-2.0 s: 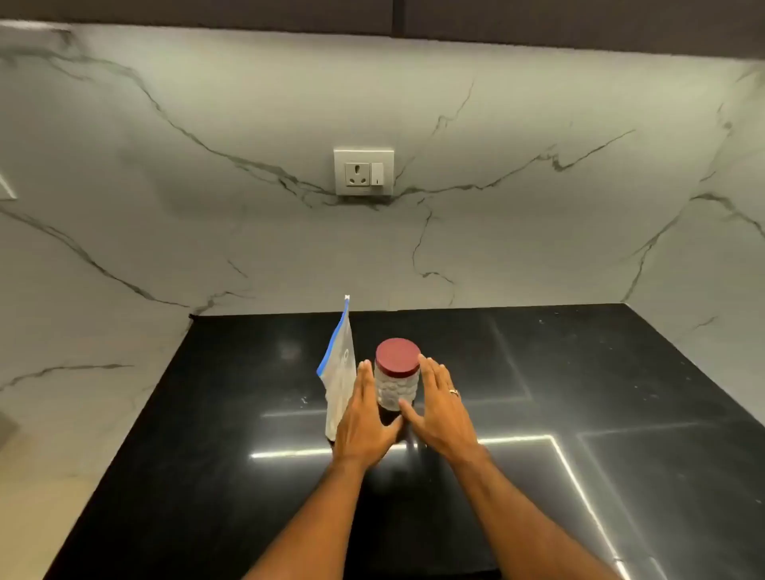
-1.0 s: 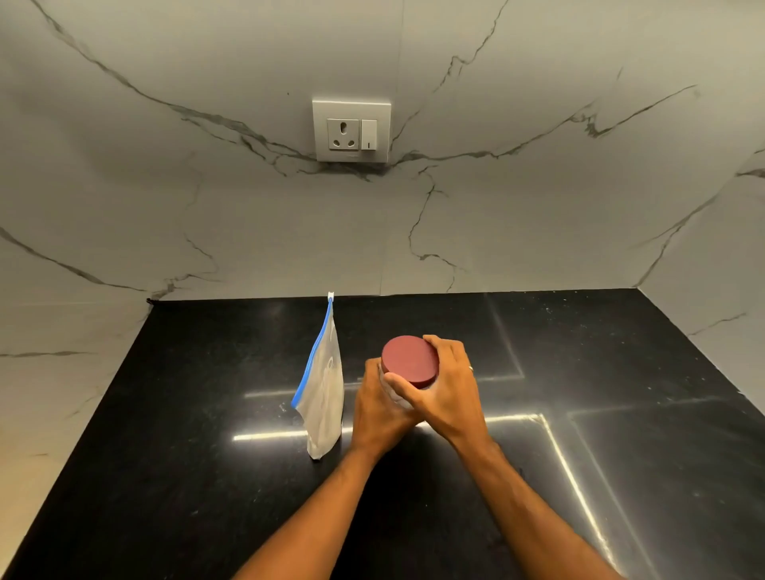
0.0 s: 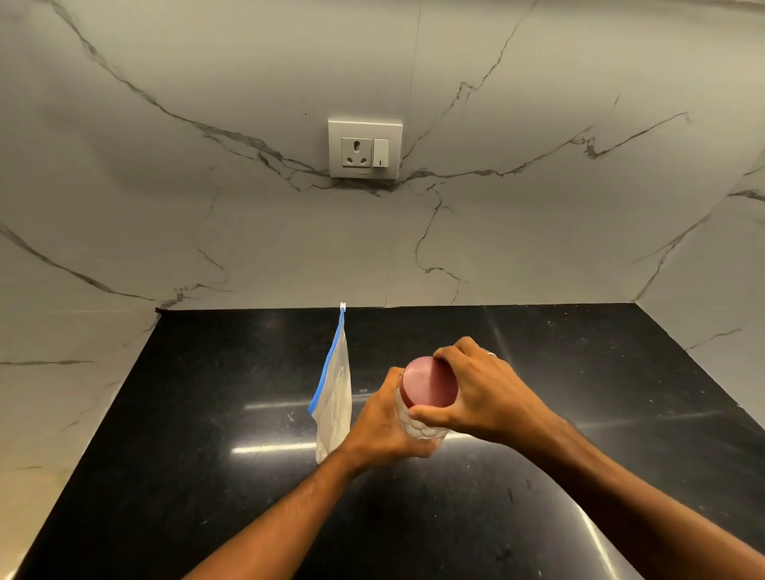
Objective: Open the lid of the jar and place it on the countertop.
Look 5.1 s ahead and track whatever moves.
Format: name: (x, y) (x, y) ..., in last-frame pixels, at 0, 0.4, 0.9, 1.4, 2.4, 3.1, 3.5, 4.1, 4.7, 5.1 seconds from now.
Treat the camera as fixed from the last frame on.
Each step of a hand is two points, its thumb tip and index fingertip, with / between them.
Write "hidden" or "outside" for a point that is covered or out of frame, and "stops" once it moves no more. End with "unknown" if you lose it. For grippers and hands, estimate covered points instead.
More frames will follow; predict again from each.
clear textured jar: (418, 419) (426, 417) (421, 412) (420, 409) (403, 402) (411, 408) (414, 407) (419, 402) (402, 395) (407, 404)
red jar lid: (429, 383) (433, 384) (430, 385) (429, 387) (412, 387) (422, 395) (426, 397) (434, 390) (472, 372) (460, 415)
left hand: (451, 437)/(425, 365) (453, 439)/(430, 367) (452, 434)/(428, 362) (447, 428)/(421, 356) (434, 423)/(405, 361) (441, 424)/(411, 357) (442, 430)/(414, 361) (442, 427)/(417, 364) (428, 423)/(392, 376) (428, 433)/(392, 385)
right hand: (412, 418)/(428, 351) (420, 422)/(423, 340) (419, 429)/(408, 339) (433, 427)/(392, 348) (405, 424)/(393, 344) (421, 436)/(390, 351) (422, 437)/(396, 364) (438, 421)/(399, 368) (453, 377)/(485, 357) (440, 433)/(466, 426)

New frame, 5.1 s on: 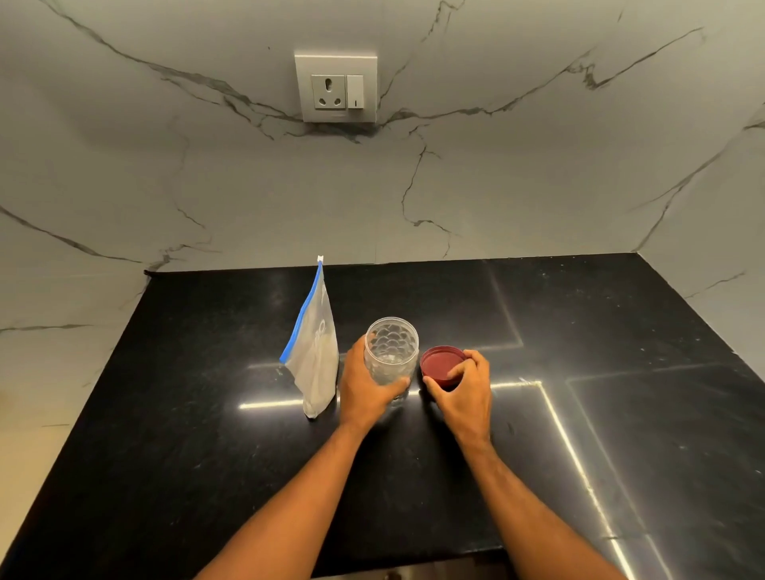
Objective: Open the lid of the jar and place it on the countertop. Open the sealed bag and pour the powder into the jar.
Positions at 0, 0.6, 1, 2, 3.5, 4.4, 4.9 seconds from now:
clear powder bag with blue zipper: (312, 346) (312, 346) (312, 346) (307, 339) (307, 285) (274, 234) (281, 226)
left hand: (411, 382)/(376, 338) (419, 386)/(361, 329) (406, 320)/(380, 277) (309, 264)/(317, 261) (299, 186)/(307, 186) (241, 149)/(246, 144) (238, 138)/(243, 132)
right hand: (424, 382)/(450, 376) (425, 382)/(449, 377) (422, 297)/(434, 290) (311, 278)/(319, 279) (319, 188)/(332, 188) (364, 197)/(380, 191) (393, 187)/(406, 180)

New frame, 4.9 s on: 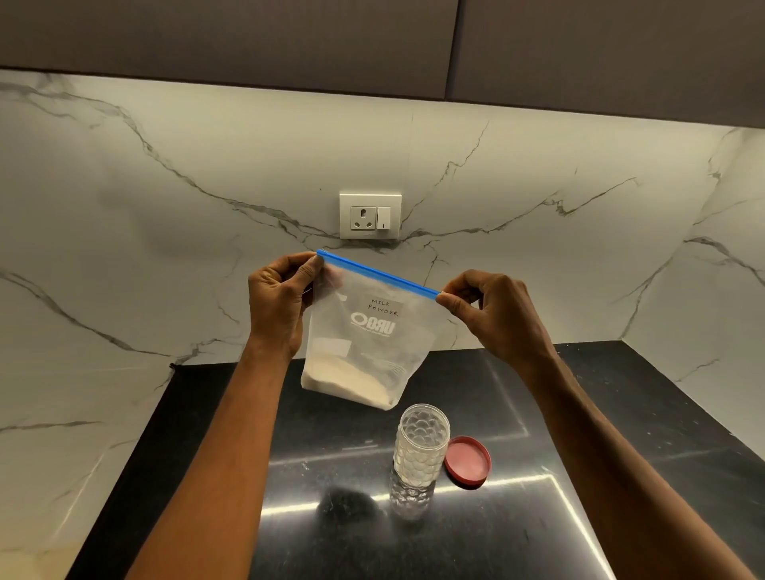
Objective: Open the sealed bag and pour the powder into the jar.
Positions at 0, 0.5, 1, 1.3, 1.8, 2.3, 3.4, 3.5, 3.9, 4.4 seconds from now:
clear powder bag with blue zipper: (369, 332) (400, 317) (480, 370) (487, 362) (515, 339) (492, 339) (498, 371) stops
left hand: (315, 261)/(320, 257) (326, 255)/(328, 248) (490, 295)/(486, 291) (523, 295)/(519, 290) (534, 255)/(538, 256) (460, 270)/(468, 271) (431, 332)/(435, 328) (428, 337)/(434, 331) (421, 352)/(426, 346) (413, 356)/(416, 346)
right hand: (437, 298)/(445, 292) (463, 255)/(463, 255) (492, 285)/(495, 286) (560, 327)/(548, 313) (512, 414)/(510, 382) (565, 376)/(546, 356) (581, 357)/(572, 356) (582, 354)/(570, 353) (575, 346)/(565, 347) (560, 335)/(554, 335)

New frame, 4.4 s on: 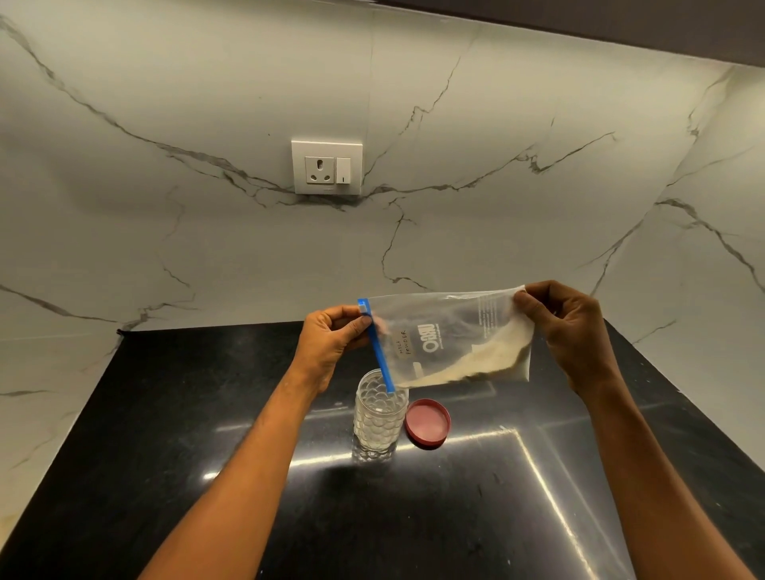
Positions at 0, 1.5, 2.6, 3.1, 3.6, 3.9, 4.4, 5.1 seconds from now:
clear powder bag with blue zipper: (449, 338) (424, 336) (426, 336) (428, 331) (429, 328) (429, 328) (426, 330) (421, 329)
left hand: (367, 320)/(372, 309) (342, 335)/(346, 324) stops
right hand: (519, 297)/(513, 297) (472, 281)/(470, 277) (470, 278)/(469, 272) (471, 273)/(472, 264) (471, 267)/(472, 259) (473, 269)/(474, 259) (472, 271)/(474, 261) (466, 269)/(468, 258)

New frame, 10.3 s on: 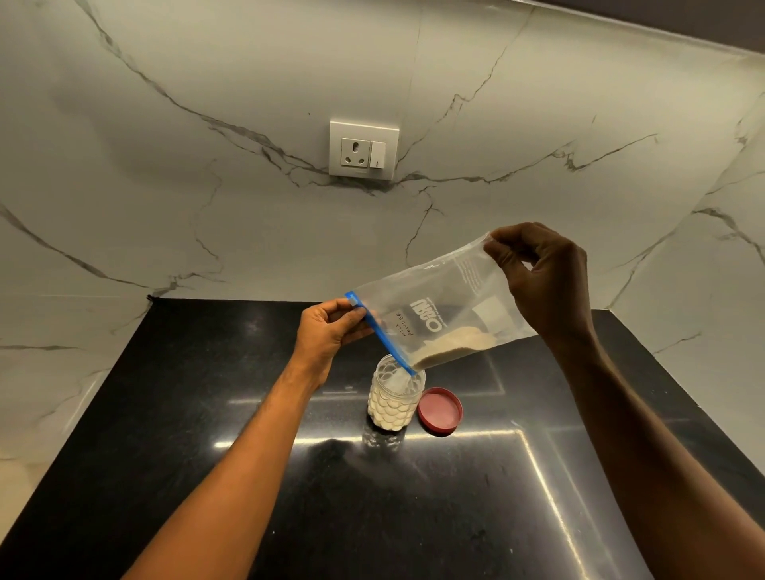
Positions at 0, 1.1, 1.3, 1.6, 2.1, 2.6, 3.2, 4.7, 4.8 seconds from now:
right hand: (491, 244)/(492, 238) (479, 245)/(480, 239) (481, 244)/(481, 238) (484, 244)/(485, 236) (475, 244)/(477, 235) (474, 240)/(474, 234) (481, 234)/(482, 228) stops

